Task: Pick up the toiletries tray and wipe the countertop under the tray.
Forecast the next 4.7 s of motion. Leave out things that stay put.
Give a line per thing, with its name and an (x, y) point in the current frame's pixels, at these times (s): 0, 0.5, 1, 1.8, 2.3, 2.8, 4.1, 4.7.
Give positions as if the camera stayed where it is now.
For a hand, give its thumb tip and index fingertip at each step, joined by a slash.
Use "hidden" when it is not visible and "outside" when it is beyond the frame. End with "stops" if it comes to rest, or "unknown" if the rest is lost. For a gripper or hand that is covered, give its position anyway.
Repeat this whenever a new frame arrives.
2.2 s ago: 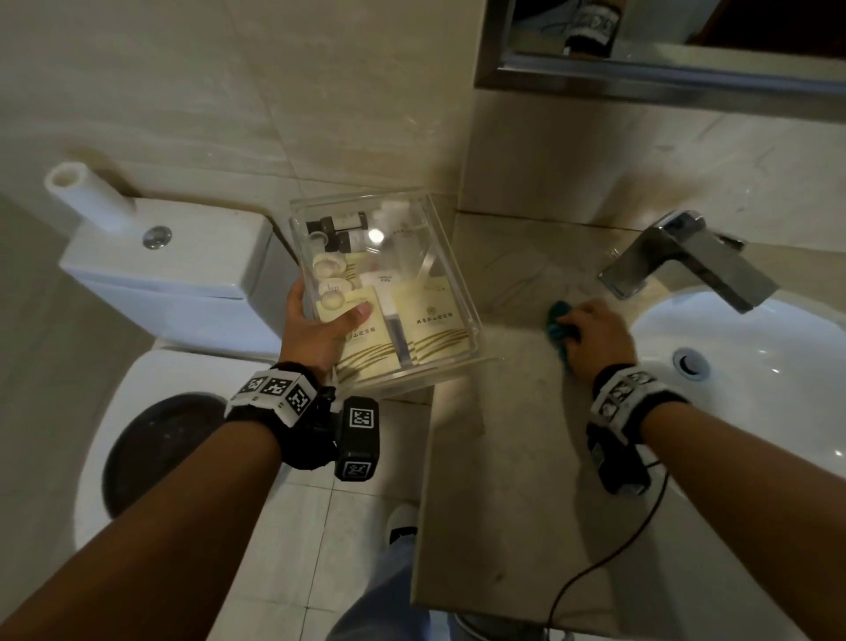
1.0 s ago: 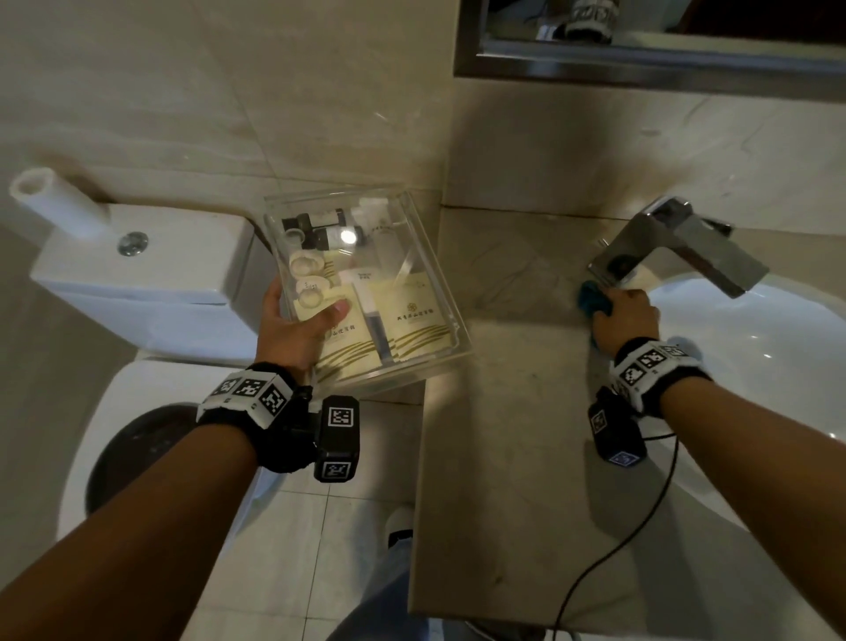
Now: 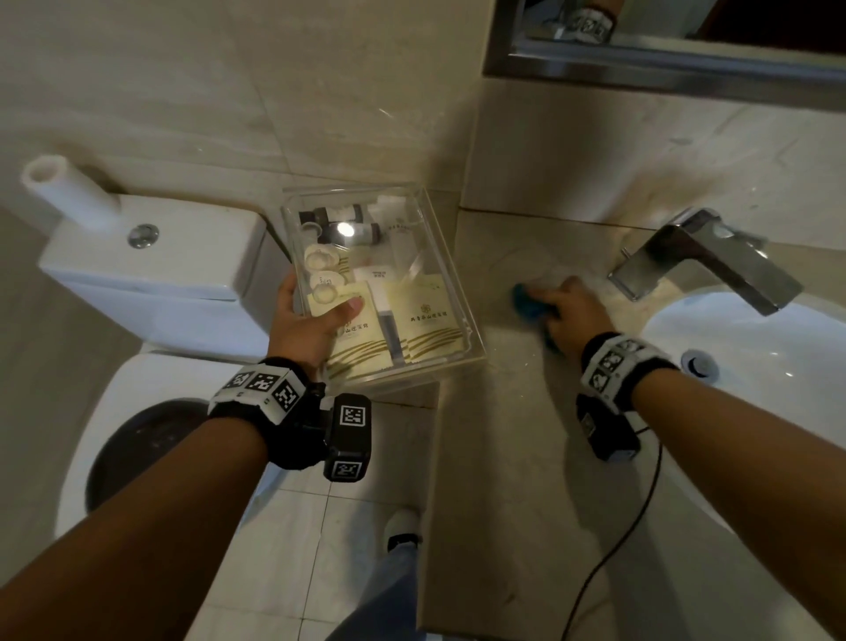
clear plastic toiletries tray: (381, 286) (379, 283) (383, 278) (392, 270) (397, 265) (394, 269) (383, 272) (382, 281)
blue cloth: (533, 308) (525, 295) (492, 277) (537, 232) (547, 239) (553, 257) (585, 316) (571, 366)
left hand: (358, 305)/(308, 273) (355, 302)/(307, 272) (362, 298)/(312, 269) (368, 287)/(316, 254) (377, 289)/(324, 255) (376, 292)/(320, 260) (357, 296)/(303, 266) (359, 306)/(304, 267)
right hand: (547, 312)/(527, 287) (538, 288)/(518, 268) (503, 281)/(501, 271) (530, 223)/(543, 216) (547, 237)/(549, 226) (552, 265)/(552, 247) (600, 323)/(582, 295) (581, 372)/(573, 340)

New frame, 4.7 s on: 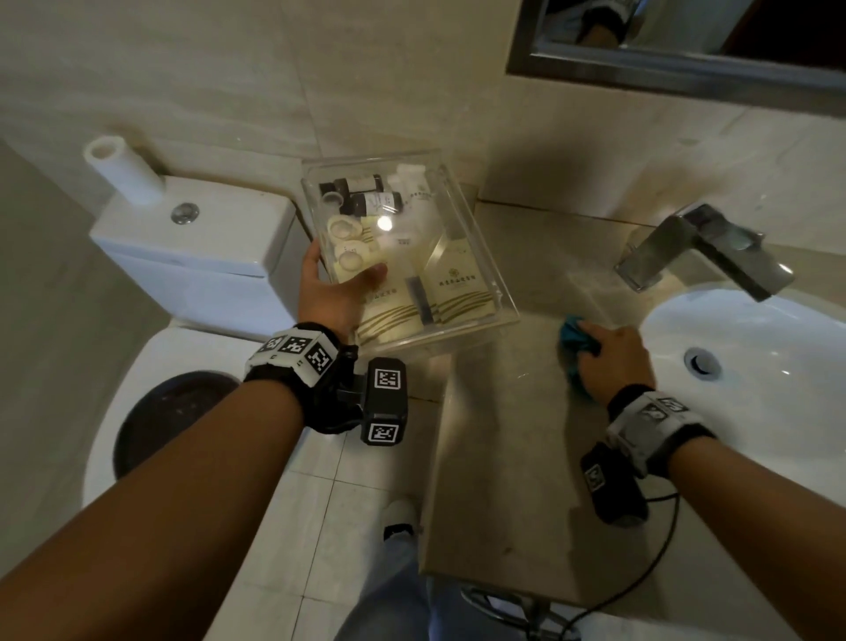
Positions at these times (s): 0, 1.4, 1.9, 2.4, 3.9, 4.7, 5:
clear plastic toiletries tray: (404, 252) (402, 242) (434, 239) (426, 241) (395, 243) (413, 240) (418, 237)
blue cloth: (575, 346) (455, 416) (508, 374) (617, 340) (497, 313) (523, 257) (498, 248)
left hand: (383, 272)/(335, 238) (380, 257)/(331, 229) (412, 256)/(360, 225) (405, 257)/(358, 225) (374, 255)/(329, 225) (389, 250)/(343, 220) (396, 251)/(347, 222)
right hand: (584, 351)/(578, 322) (463, 421)/(455, 402) (521, 383)/(499, 354) (620, 353)/(620, 323) (495, 305)/(487, 294) (543, 271)/(527, 252) (485, 278)/(494, 259)

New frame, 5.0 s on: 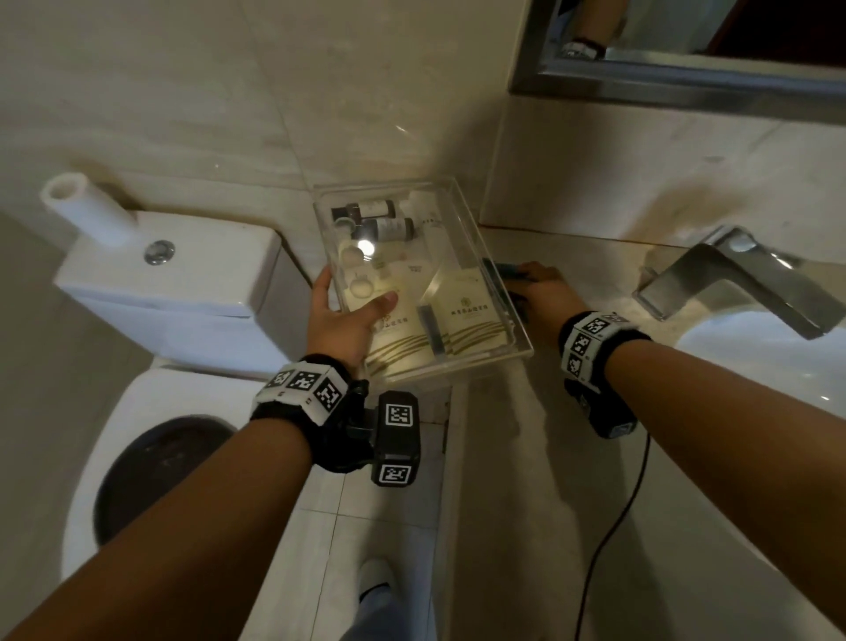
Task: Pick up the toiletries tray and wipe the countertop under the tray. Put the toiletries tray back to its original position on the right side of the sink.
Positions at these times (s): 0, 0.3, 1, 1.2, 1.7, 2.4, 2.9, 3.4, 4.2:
clear plastic toiletries tray: (419, 279) (427, 284) (529, 314) (549, 314) (563, 305) (567, 304) (571, 307) (575, 309) (569, 304)
blue cloth: (506, 280) (605, 287) (680, 378) (676, 372) (672, 363) (671, 371) (674, 454) (606, 509) (608, 516)
left hand: (396, 298)/(338, 265) (408, 302)/(350, 268) (503, 322)/(451, 283) (526, 324)/(468, 283) (545, 315)/(487, 271) (546, 306)/(498, 279) (531, 344)/(493, 298) (522, 359)/(487, 308) (543, 332)/(492, 289)
right hand: (494, 315)/(501, 291) (599, 312)/(605, 291) (701, 400)/(691, 367) (699, 392)/(688, 358) (696, 381)/(683, 349) (696, 386)/(680, 360) (680, 468)/(678, 444) (626, 493)/(595, 458) (609, 329)/(620, 314)

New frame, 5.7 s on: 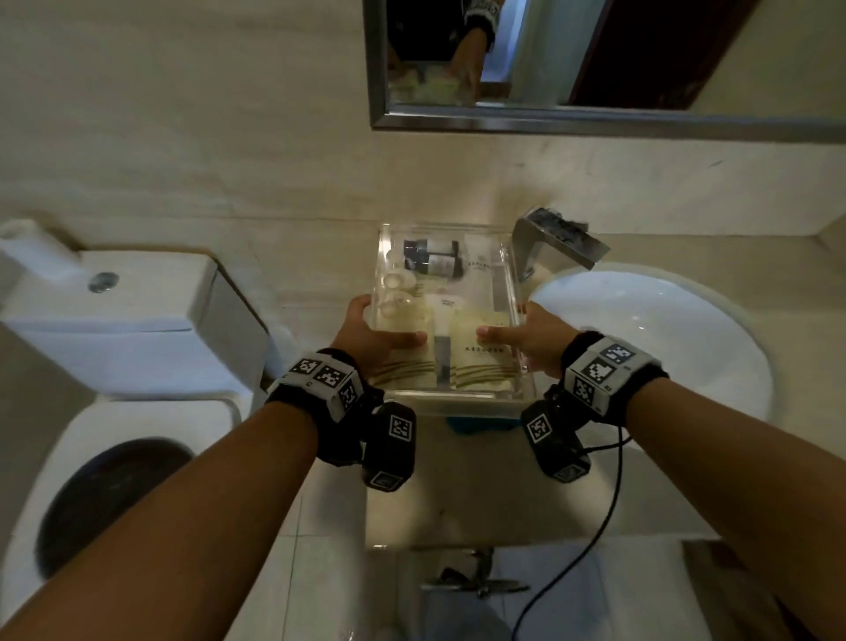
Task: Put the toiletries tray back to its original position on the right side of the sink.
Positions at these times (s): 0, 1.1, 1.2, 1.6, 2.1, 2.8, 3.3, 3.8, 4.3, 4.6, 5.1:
clear plastic toiletries tray: (448, 320) (794, 387) (845, 389) outside (824, 317) (800, 300) (800, 305) (803, 301) (813, 300) (824, 299) (825, 304)
left hand: (423, 335)/(381, 300) (775, 426)/(681, 338) (833, 432)/(725, 342) outside/(754, 346) (802, 337)/(734, 284) (803, 322)/(721, 280) (795, 325)/(731, 286) (797, 320)/(740, 283) (800, 326)/(755, 281) (811, 355)/(769, 305) (793, 344)/(751, 304)
right hand: (475, 331)/(476, 324) outside outside outside outside outside/(845, 296) outside/(844, 301) outside/(845, 302) outside/(844, 308) outside outside

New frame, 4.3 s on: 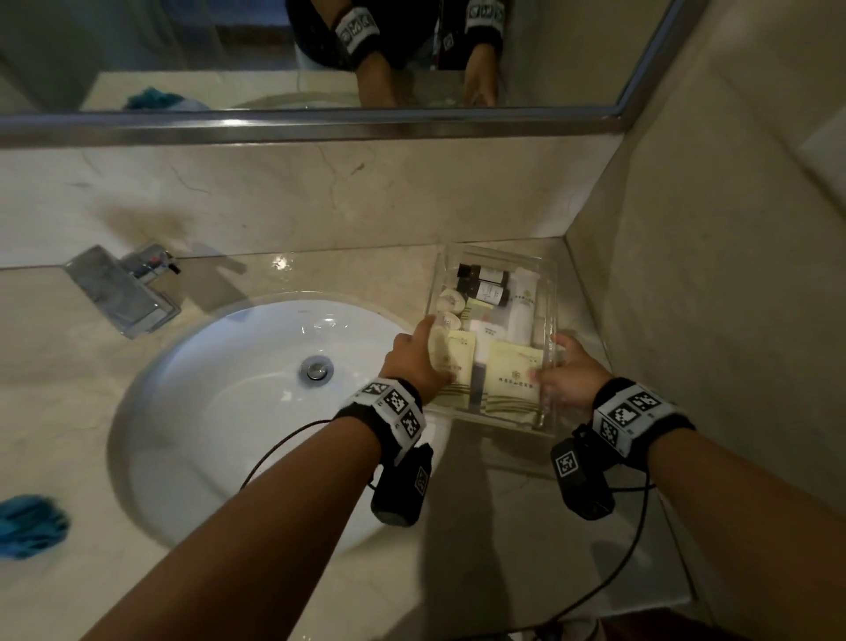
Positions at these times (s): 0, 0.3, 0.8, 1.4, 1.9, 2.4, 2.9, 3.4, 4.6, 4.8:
clear plastic toiletries tray: (492, 336) (489, 335) (495, 340) (502, 334) (499, 326) (499, 310) (502, 301) (506, 290) (504, 282) (503, 281)
left hand: (456, 376)/(428, 315) (447, 418)/(425, 350) (440, 401)/(413, 347) (449, 385)/(395, 319) (472, 389)/(409, 327) (454, 353)/(405, 290) (465, 360)/(432, 303) (464, 346)/(426, 278) (466, 315)/(428, 257) (450, 334)/(431, 294)
right hand: (524, 378)/(545, 338) (524, 377)/(532, 381) (530, 398)/(535, 398) (518, 398)/(556, 380) (525, 393)/(512, 346) (504, 366)/(502, 320) (509, 349)/(499, 307) (516, 335)/(500, 298) (525, 324)/(509, 283) (523, 323)/(510, 282)

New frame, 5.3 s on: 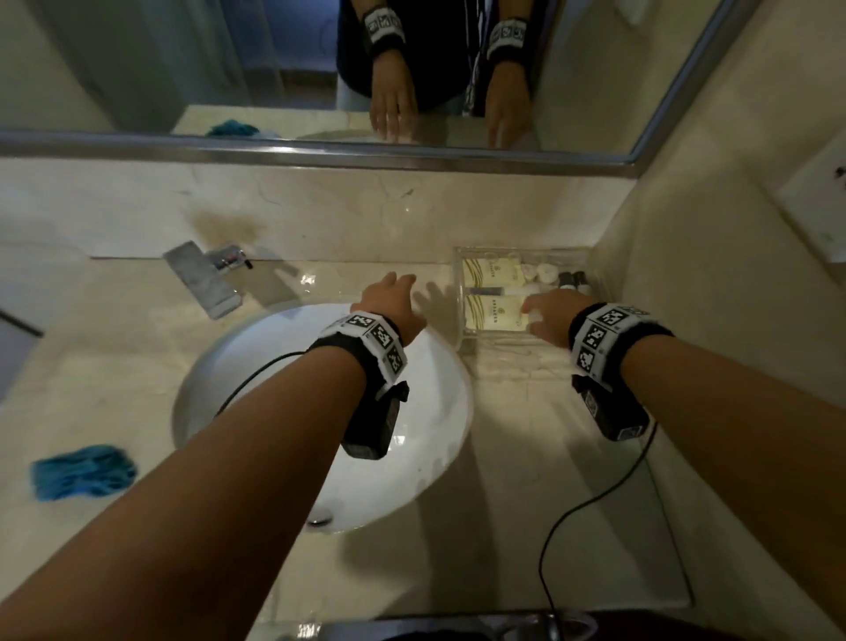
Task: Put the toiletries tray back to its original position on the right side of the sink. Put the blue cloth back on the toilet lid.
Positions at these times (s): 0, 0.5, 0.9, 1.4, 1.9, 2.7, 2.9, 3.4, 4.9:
blue cloth: (83, 472) (83, 472) (83, 472) (99, 467) (111, 473) outside outside outside outside
left hand: (423, 316)/(411, 272) (184, 376)/(181, 325) (12, 501)/(12, 442) (43, 509)/(57, 468) (51, 502)/(58, 476) outside outside outside outside
right hand: (527, 325)/(524, 307) (306, 354)/(312, 330) (145, 455)/(146, 401) (135, 476)/(141, 435) (84, 491)/(90, 469) outside outside outside outside

